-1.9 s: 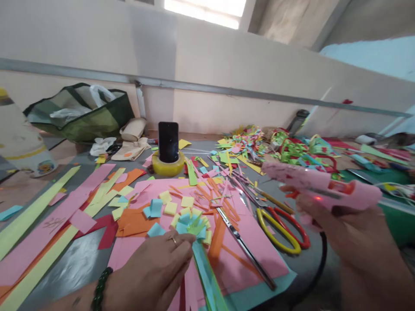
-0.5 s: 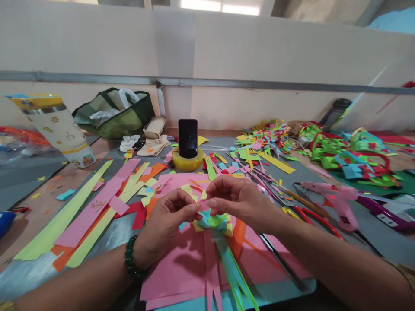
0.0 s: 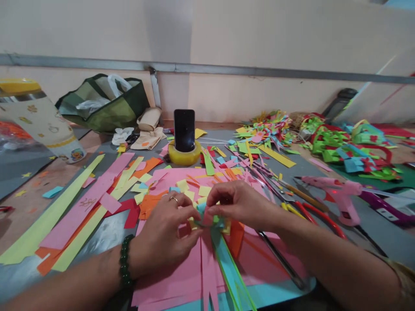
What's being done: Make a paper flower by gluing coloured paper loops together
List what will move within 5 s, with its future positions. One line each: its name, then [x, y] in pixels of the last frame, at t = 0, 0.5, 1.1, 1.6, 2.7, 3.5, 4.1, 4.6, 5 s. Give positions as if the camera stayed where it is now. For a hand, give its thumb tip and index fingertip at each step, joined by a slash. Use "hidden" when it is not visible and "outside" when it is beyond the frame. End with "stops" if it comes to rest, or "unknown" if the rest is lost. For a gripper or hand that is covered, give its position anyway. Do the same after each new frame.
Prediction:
left hand: [199, 224]/[203, 224] [198, 226]/[202, 227] [198, 226]/[205, 228] [198, 227]/[204, 225] [192, 212]/[196, 200] [182, 197]/[186, 193] [214, 265]/[210, 230] [202, 236]/[214, 229] [175, 191]/[169, 197]
right hand: [208, 211]/[210, 211] [213, 212]/[209, 216] [212, 211]/[209, 216] [226, 222]/[215, 227] [224, 224]/[214, 229] outside [284, 214]/[279, 226] [292, 217]/[282, 222] [305, 206]/[291, 209]

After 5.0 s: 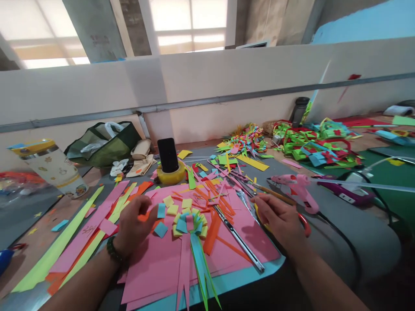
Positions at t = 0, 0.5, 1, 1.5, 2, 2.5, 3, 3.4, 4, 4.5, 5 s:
left hand: [155, 205]/[150, 210] [128, 191]/[134, 207] [122, 187]/[132, 202] [130, 189]/[134, 204] [130, 188]/[134, 204] [130, 189]/[134, 202] [132, 189]/[136, 204] [145, 197]/[144, 209] [186, 205]/[174, 221] [185, 210]/[180, 221] [200, 240]/[201, 241]
right hand: [255, 199]/[251, 204] [254, 196]/[252, 201] [256, 195]/[254, 200] [251, 202]/[247, 213] [242, 217]/[245, 232] [238, 223]/[249, 239] [239, 225]/[248, 239] [240, 227]/[249, 242] [243, 228]/[250, 245] [260, 229]/[249, 227] [244, 215]/[231, 214]

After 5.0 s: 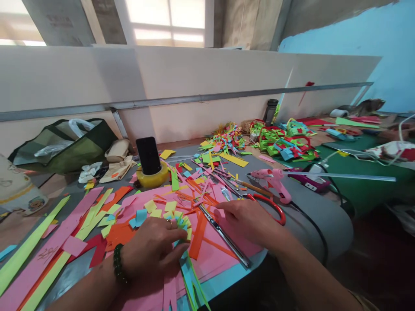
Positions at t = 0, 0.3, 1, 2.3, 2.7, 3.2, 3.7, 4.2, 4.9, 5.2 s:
thin orange paper strip: hidden hidden [189, 192] [172, 210] [168, 205] [171, 201] [166, 204] [166, 199] stops
left hand: [186, 243]/[187, 243] [187, 244]/[184, 247] [172, 216]/[174, 221] [166, 190]/[170, 200] [158, 187]/[160, 188] [157, 185]/[162, 190] [165, 190]/[164, 192] [163, 190]/[166, 192] [157, 191]/[163, 183] [163, 191]/[163, 192]
right hand: [229, 211]/[216, 211] [218, 224]/[217, 223] [192, 192]/[195, 195] [167, 200]/[173, 206] [166, 213]/[173, 199] [172, 205]/[171, 194] [165, 211]/[170, 197] [165, 208]/[170, 196] [167, 195]/[174, 202] [166, 200]/[172, 206]

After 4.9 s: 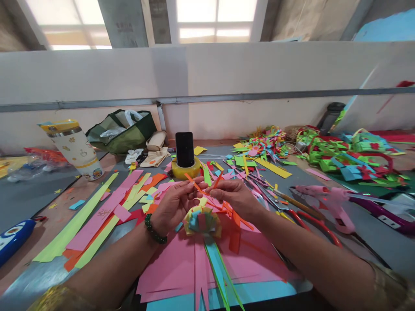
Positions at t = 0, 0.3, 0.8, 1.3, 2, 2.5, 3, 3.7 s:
left hand: [195, 185]/[202, 179] [203, 187]/[202, 188] [207, 192]/[206, 204] [209, 194]/[208, 204] [213, 195]/[213, 205] [209, 196]/[211, 204] [213, 197]/[214, 205] [214, 199]/[210, 208]
right hand: [209, 191]/[212, 200] [206, 195]/[209, 203] [203, 203]/[211, 207] [201, 203]/[210, 208] [209, 187]/[214, 195] [211, 184]/[216, 193] [213, 181]/[217, 190] [212, 183]/[215, 195]

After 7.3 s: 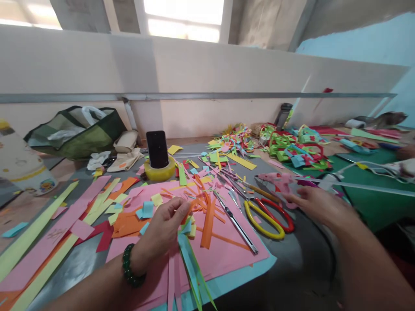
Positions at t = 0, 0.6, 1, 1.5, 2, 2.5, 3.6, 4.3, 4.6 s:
thin orange paper strip: [196, 205] [197, 209] [196, 210] [195, 208] [194, 207] [194, 204] [197, 206] [195, 197] [194, 196]
left hand: [193, 200]/[184, 218] [197, 207]/[193, 222] [196, 206]/[191, 212] [197, 207]/[192, 214] [197, 206]/[198, 209] [196, 205]/[197, 207] [200, 209]/[197, 217] [195, 205]/[198, 214] [195, 206]/[197, 210]

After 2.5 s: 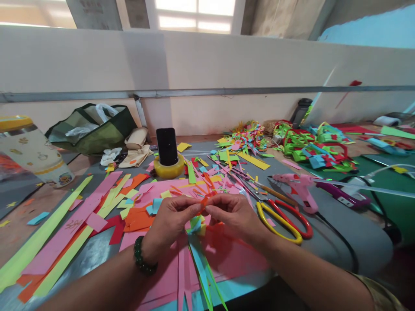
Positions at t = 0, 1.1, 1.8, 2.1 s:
left hand: [207, 206]/[208, 207] [211, 210]/[208, 217] [206, 205]/[209, 215] [207, 207]/[209, 211]
right hand: [203, 208]/[204, 211] [207, 201]/[210, 208] [213, 198]/[212, 200] [207, 203]/[210, 204]

